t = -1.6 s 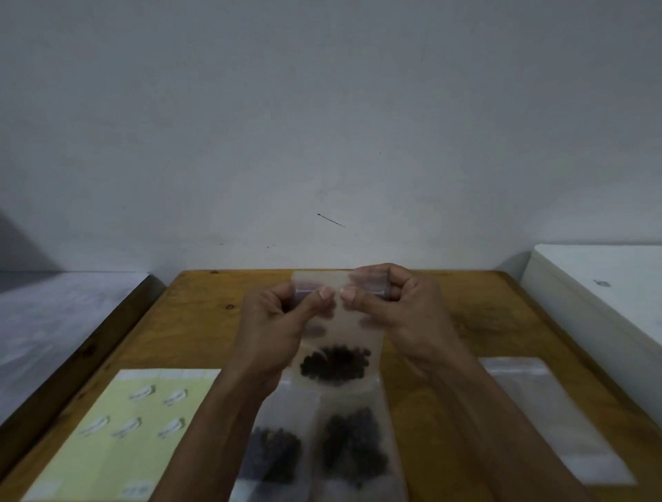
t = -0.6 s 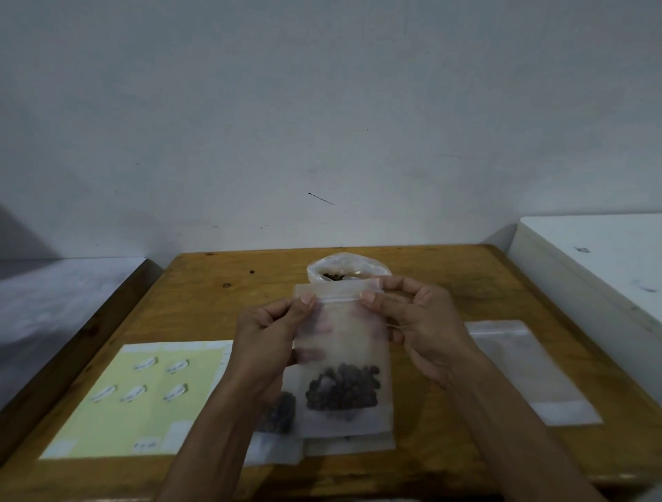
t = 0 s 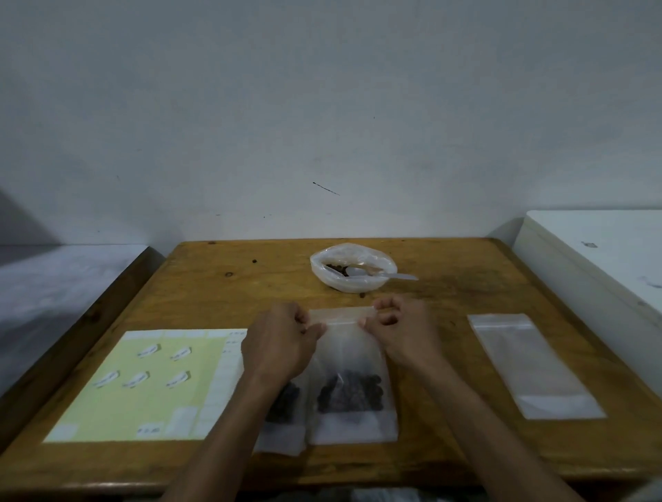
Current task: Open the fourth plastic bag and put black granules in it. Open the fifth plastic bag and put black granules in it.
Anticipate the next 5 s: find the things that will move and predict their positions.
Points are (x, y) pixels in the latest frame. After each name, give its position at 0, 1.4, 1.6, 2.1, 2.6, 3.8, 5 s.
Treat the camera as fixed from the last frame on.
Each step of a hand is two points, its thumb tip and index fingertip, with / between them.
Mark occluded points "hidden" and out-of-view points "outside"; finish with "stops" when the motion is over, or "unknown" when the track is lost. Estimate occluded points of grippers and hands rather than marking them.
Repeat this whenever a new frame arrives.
zip bag of black granules: (350, 375) (346, 356) stops
clear zip bag: (533, 365) (535, 364) (547, 353) (404, 268) (292, 263) (305, 265) (281, 271)
left hand: (326, 319)/(311, 324) (494, 329)/(481, 312) (497, 301)/(489, 290) (389, 240)/(387, 251) (302, 243)/(299, 232) (320, 240)/(311, 257) (320, 274)/(301, 228)
right hand: (361, 317)/(371, 304) (515, 330)/(537, 308) (532, 309)/(540, 306) (431, 225)/(419, 242) (325, 237)/(323, 249) (334, 256)/(317, 246) (378, 255)/(392, 243)

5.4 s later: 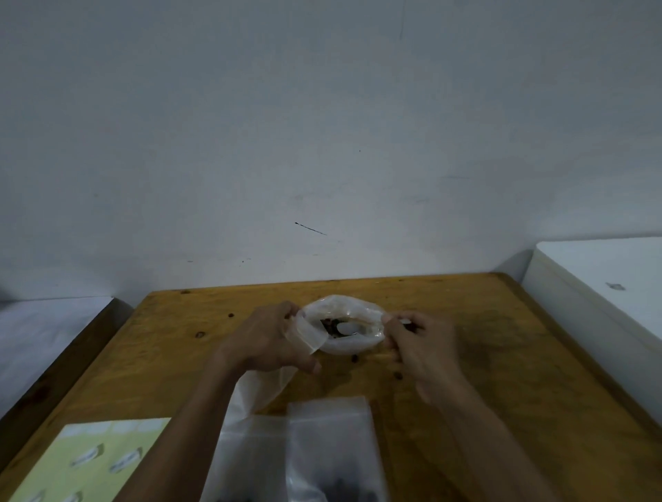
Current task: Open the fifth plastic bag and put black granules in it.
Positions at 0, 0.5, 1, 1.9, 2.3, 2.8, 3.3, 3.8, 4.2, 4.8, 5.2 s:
clear zip bag: (271, 368) (278, 371) (276, 371) (277, 369) (273, 371) (276, 376) (280, 379) (280, 378) (271, 381) (273, 377) (266, 369)
metal spoon: (370, 328) (371, 330) (369, 340) (334, 310) (374, 319) (367, 329) (369, 336) (366, 342) (368, 335) (349, 306) (363, 300)
left hand: (321, 366)/(307, 311) (322, 367)/(301, 308) (320, 367)/(301, 308) (324, 354)/(290, 297) (325, 360)/(297, 301) (327, 369)/(300, 308) (327, 370)/(303, 324) (329, 363)/(304, 319) (320, 369)/(296, 325) (323, 360)/(292, 302) (319, 353)/(292, 295)
right hand: (387, 318)/(385, 317) (377, 329)/(368, 322) (386, 332)/(376, 331) (361, 293)/(347, 301) (379, 313)/(371, 311) (374, 323)/(365, 324) (389, 330)/(378, 327) (385, 337)/(377, 333) (399, 330)/(388, 328) (384, 290)/(371, 293) (384, 292)/(373, 293)

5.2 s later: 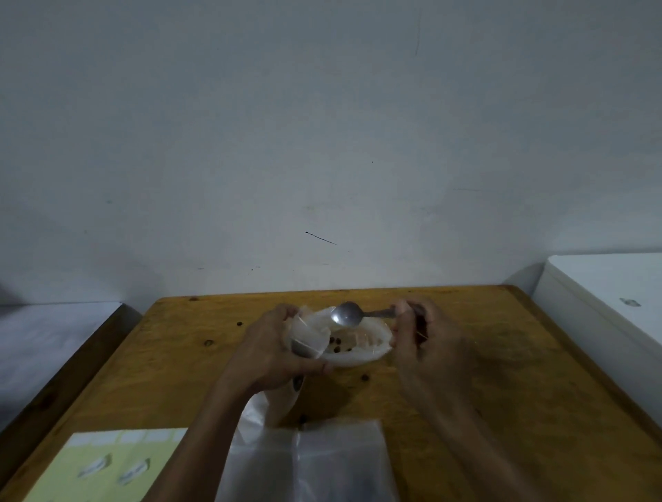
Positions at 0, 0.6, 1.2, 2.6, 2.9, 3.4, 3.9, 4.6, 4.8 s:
clear zip bag: (277, 381) (292, 365) (293, 366) (304, 364) (305, 364) (292, 364) (286, 365) (281, 366) (281, 364)
metal spoon: (379, 314) (369, 320) (376, 316) (373, 340) (371, 342) (362, 338) (357, 337) stops
left hand: (331, 366)/(304, 305) (341, 347)/(316, 308) (335, 348)/(314, 302) (346, 343)/(315, 292) (346, 342)/(315, 293) (331, 342)/(317, 314) (323, 350)/(309, 313) (318, 349)/(306, 312) (318, 350)/(306, 314)
right hand: (400, 305)/(388, 306) (382, 318)/(373, 312) (388, 319)/(378, 314) (400, 338)/(386, 333) (395, 338)/(382, 334) (387, 335)/(372, 332) (376, 336)/(362, 338) (375, 332)/(367, 331) (383, 331)/(374, 327)

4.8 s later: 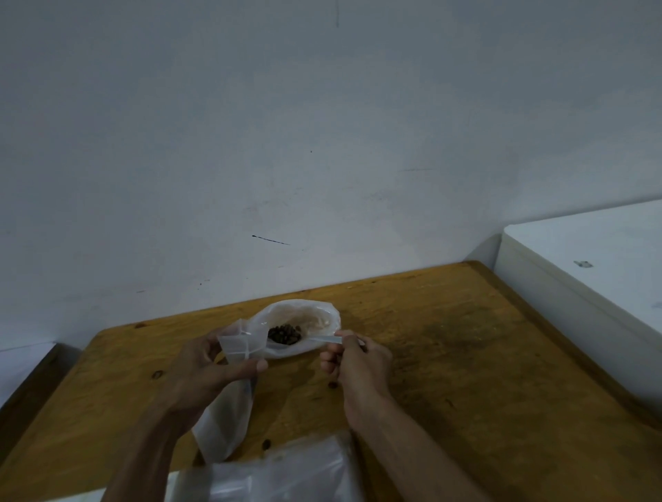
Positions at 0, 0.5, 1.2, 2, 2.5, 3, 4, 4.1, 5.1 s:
metal spoon: (318, 338) (338, 330) (309, 339) (310, 345) (320, 337) (328, 332) (317, 345) (316, 346) (310, 346)
left hand: (265, 373)/(257, 328) (269, 376)/(258, 331) (263, 375)/(261, 332) (263, 371)/(258, 333) (262, 376)/(257, 333) (265, 374)/(254, 336) (268, 372)/(251, 311) (268, 370)/(251, 311) (255, 380)/(249, 319)
right hand: (344, 333)/(334, 330) (357, 321)/(340, 331) (330, 331)/(313, 346) (331, 338)/(324, 336) (346, 330)/(336, 327) (353, 323)/(340, 322) (339, 336)/(332, 333) (337, 337)/(329, 337) (333, 341)/(324, 340)

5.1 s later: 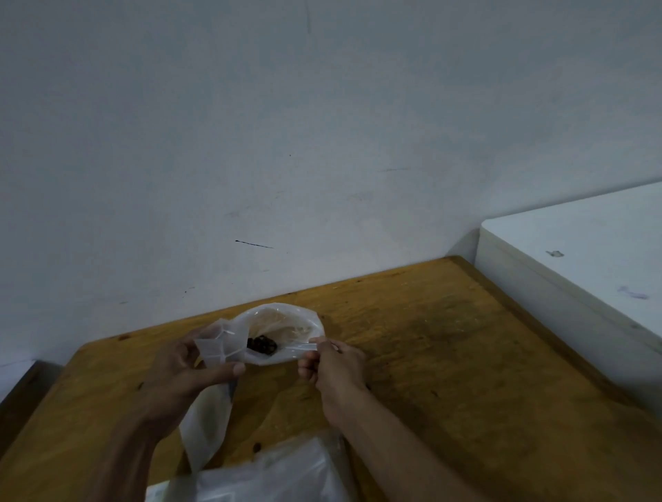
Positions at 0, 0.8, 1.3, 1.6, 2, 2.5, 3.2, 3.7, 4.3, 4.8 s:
clear zip bag: (212, 395) (211, 397) (228, 397) (236, 382) (245, 366) (261, 347) (266, 333) (275, 328) (274, 351) (265, 363)
metal spoon: (296, 347) (307, 337) (327, 323) (324, 301) (294, 304) (375, 301) (368, 324) (364, 338) stops
left hand: (241, 383)/(234, 323) (247, 379)/(237, 326) (272, 362)/(237, 325) (286, 363)/(240, 305) (300, 350)/(244, 287) (305, 333)/(247, 282) (309, 329)/(239, 277) (229, 298)/(239, 291) (241, 304)/(253, 304) (245, 310)/(255, 315)
right hand: (320, 341)/(311, 341) (335, 330)/(328, 329) (354, 315)/(346, 315) (355, 290)/(346, 289) (321, 282)/(307, 291) (393, 290)/(381, 302) (276, 308)/(279, 299) (299, 269)/(297, 275) (279, 304)/(285, 289) (259, 310)/(262, 308)

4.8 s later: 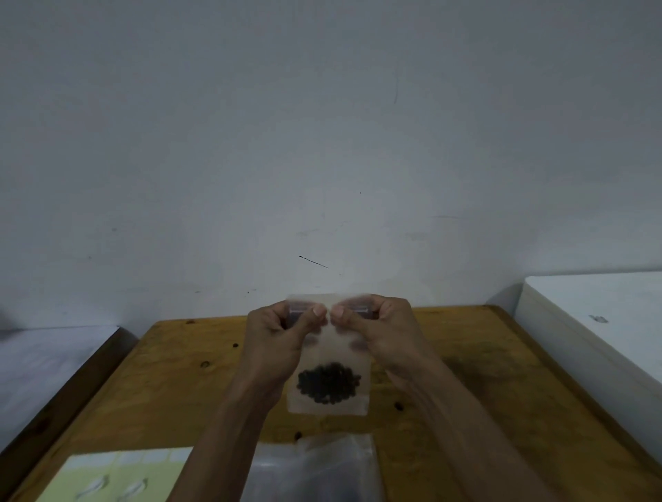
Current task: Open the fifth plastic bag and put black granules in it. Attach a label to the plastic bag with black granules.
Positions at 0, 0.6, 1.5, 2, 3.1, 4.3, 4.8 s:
clear zip bag: (329, 355) (274, 364) outside outside (103, 420) (168, 357) (156, 360)
small white label: (132, 491) (132, 491) (132, 491) (123, 477) (94, 378) (171, 335) (169, 338)
left hand: (322, 308)/(325, 315) (234, 318)/(248, 323) outside outside (85, 372)/(82, 361) (151, 343)/(141, 332) (150, 374)/(138, 367)
right hand: (331, 311)/(332, 310) (297, 307)/(291, 313) (145, 462)/(169, 475) (126, 466)/(140, 482) (86, 371)/(137, 345) (183, 349)/(198, 328) (179, 378)/(178, 372)

